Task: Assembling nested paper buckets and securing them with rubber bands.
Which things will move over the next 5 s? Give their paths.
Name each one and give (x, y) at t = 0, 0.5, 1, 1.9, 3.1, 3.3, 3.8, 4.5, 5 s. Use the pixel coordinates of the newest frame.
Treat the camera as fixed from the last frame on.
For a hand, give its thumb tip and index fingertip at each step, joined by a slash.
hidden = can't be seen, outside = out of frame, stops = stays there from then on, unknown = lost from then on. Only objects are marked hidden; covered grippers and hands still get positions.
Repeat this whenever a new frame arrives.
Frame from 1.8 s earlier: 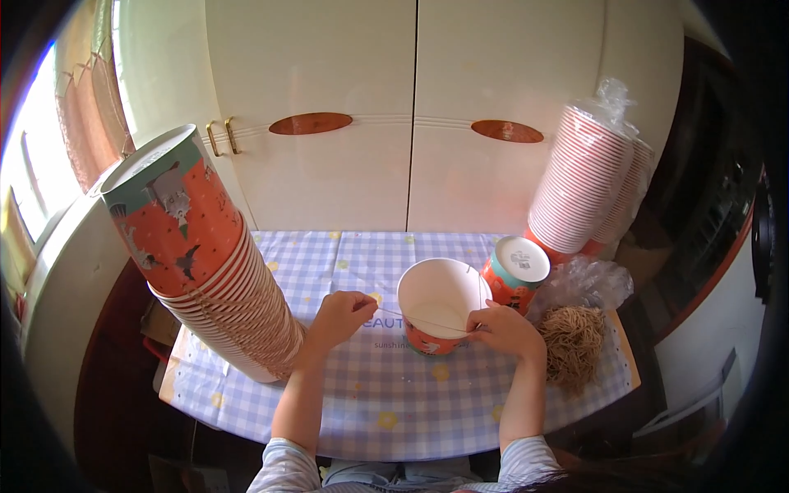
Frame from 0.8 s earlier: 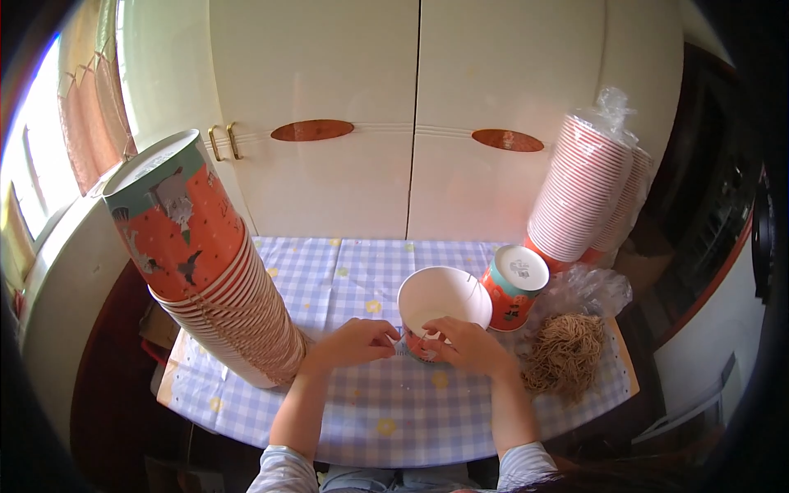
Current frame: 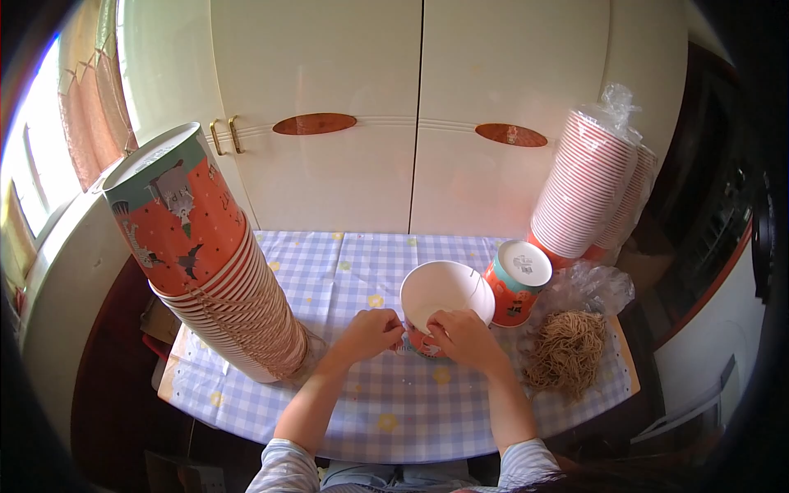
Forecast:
orange printed paper bucket: (445, 306) (445, 306) (445, 305) (451, 304) (393, 330) (392, 335) (394, 334) (390, 332) (382, 323)
thin tan twine string: (419, 330) (420, 330) (419, 330) (426, 326) (429, 327) (424, 309) (431, 307) (425, 322) (439, 321)
left hand: (401, 329)/(395, 335) (406, 331)/(398, 337) (412, 336)/(410, 336) (410, 335)/(411, 326) (421, 352)/(420, 347) (427, 347)/(427, 342) (439, 347)/(441, 352) (443, 361)/(442, 363) (433, 324)/(435, 324)
right hand: (433, 325)/(434, 326) (432, 325)/(431, 326) (434, 331)/(426, 328) (437, 319)/(437, 316) (452, 326)/(450, 313) (452, 331)/(444, 320) (456, 329)/(443, 320) (440, 345)/(430, 330) (451, 319)/(453, 301)

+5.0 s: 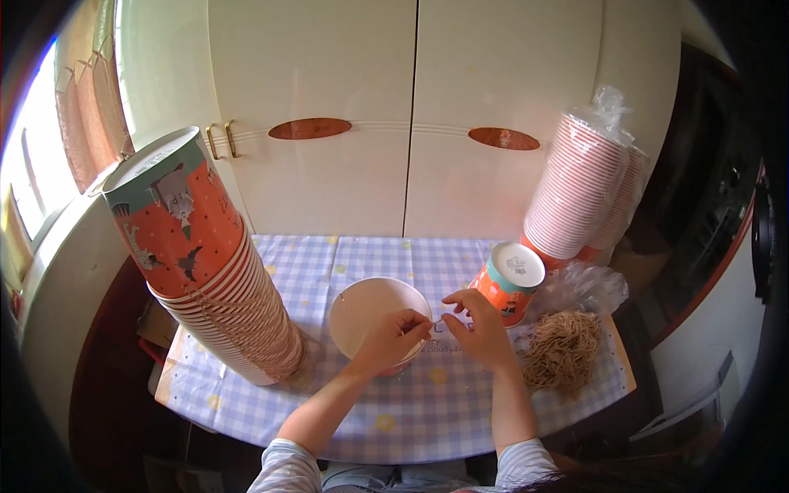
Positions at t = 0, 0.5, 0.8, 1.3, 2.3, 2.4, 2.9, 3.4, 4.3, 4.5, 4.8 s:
thin tan twine string: (434, 322) (427, 332) (429, 334) (405, 337) (404, 332) (404, 332) (399, 328) (400, 327) (407, 328) stops
left hand: (428, 324)/(431, 325) (419, 328)/(419, 327) (423, 339)/(420, 338) (418, 337)/(414, 335) (416, 342)/(408, 338) (420, 348)/(412, 347) (423, 348)/(415, 345) (425, 348)/(416, 345) (412, 336)/(412, 335) (416, 336)/(417, 335) (423, 340)/(421, 341)
right hand: (446, 319)/(448, 302) (442, 326)/(446, 322) (442, 326)/(444, 321) (421, 361)/(419, 352) (424, 336)/(431, 322) (424, 334)/(431, 320) stops

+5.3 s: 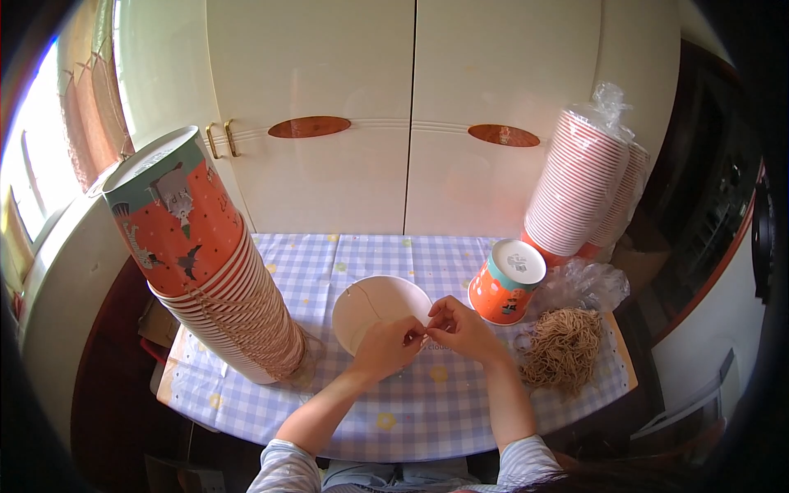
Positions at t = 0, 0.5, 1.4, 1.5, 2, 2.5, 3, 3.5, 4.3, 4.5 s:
left hand: (424, 337)/(419, 333) (421, 336)/(419, 318) (421, 336)/(417, 315) (421, 337)/(418, 316) (416, 336)/(418, 323) (418, 334)/(413, 331) (413, 328)/(407, 321) (425, 342)/(419, 330) (409, 341)/(409, 337) (408, 341)/(409, 337)
right hand: (429, 331)/(432, 316) (430, 330)/(432, 318) (431, 333)/(429, 327) (433, 332)/(431, 327) (431, 333)/(431, 329) (423, 336)/(426, 330) (421, 333)/(422, 328) (427, 326)/(427, 321) (421, 330)/(421, 324) (419, 335)/(419, 329)

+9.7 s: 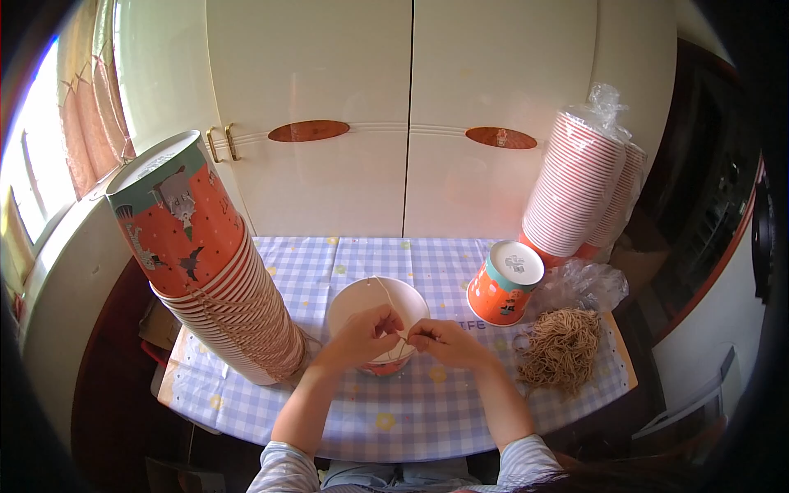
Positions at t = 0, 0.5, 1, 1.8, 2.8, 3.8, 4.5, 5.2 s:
orange printed paper bucket: (377, 325) (377, 325) (377, 325) (377, 325) (377, 325) (382, 330) (387, 328) (420, 326)
thin tan twine string: (401, 330) (400, 330) (399, 331) (400, 333) (409, 323) (391, 335) (405, 340) (437, 346)
left hand: (395, 335)/(395, 329) (398, 335)/(395, 327) (396, 333)/(392, 324) (394, 331)/(390, 322) (408, 345)/(405, 337) (386, 383)/(390, 374) (390, 384)/(391, 382) (386, 366)/(387, 366)
right hand: (411, 339)/(407, 339) (406, 342)/(404, 336) (411, 339)/(406, 336) (414, 344)/(413, 342) (423, 341)/(421, 335) (402, 391)/(398, 383) (404, 391)/(400, 385) (400, 397)/(401, 395)

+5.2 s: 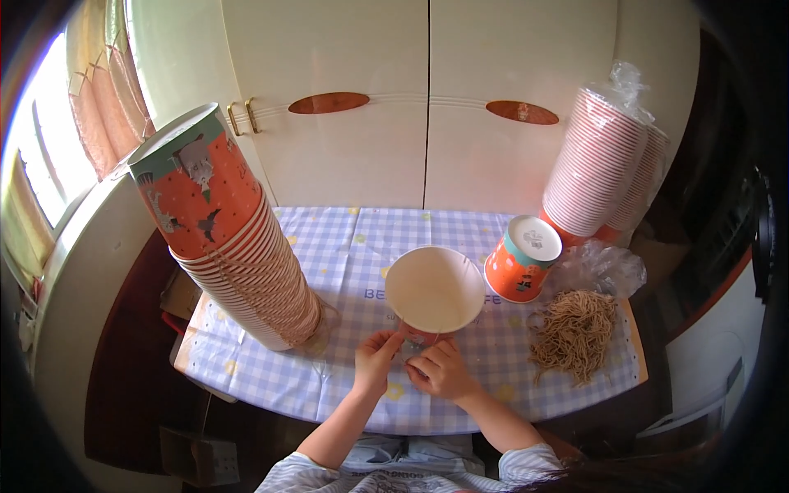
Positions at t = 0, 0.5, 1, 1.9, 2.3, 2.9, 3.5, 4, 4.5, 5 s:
orange printed paper bucket: (433, 295) (422, 295) (424, 295) (369, 362) (298, 316) (149, 112) (183, 151) (195, 175) (197, 181) (192, 181)
thin tan twine string: (451, 318) (440, 315) (438, 314) (380, 350) (307, 280) hidden hidden hidden hidden hidden
left hand: (399, 335)/(400, 335) (398, 329)/(399, 329) (397, 324)/(399, 325) (326, 331)/(328, 322) (214, 266)/(224, 265) (185, 206)/(99, 129) (167, 189)/(151, 132) (175, 214)/(165, 159) (176, 223)/(166, 168) (209, 289)/(188, 277)
right hand: (411, 368)/(412, 365) (411, 371)/(408, 369) (413, 374)/(412, 372) (423, 398)/(425, 368) (387, 382)/(424, 354) (215, 18)/(216, 60) (217, 169)/(255, 127) (236, 199)/(264, 148) (250, 213)/(272, 170) (465, 273)/(473, 248)

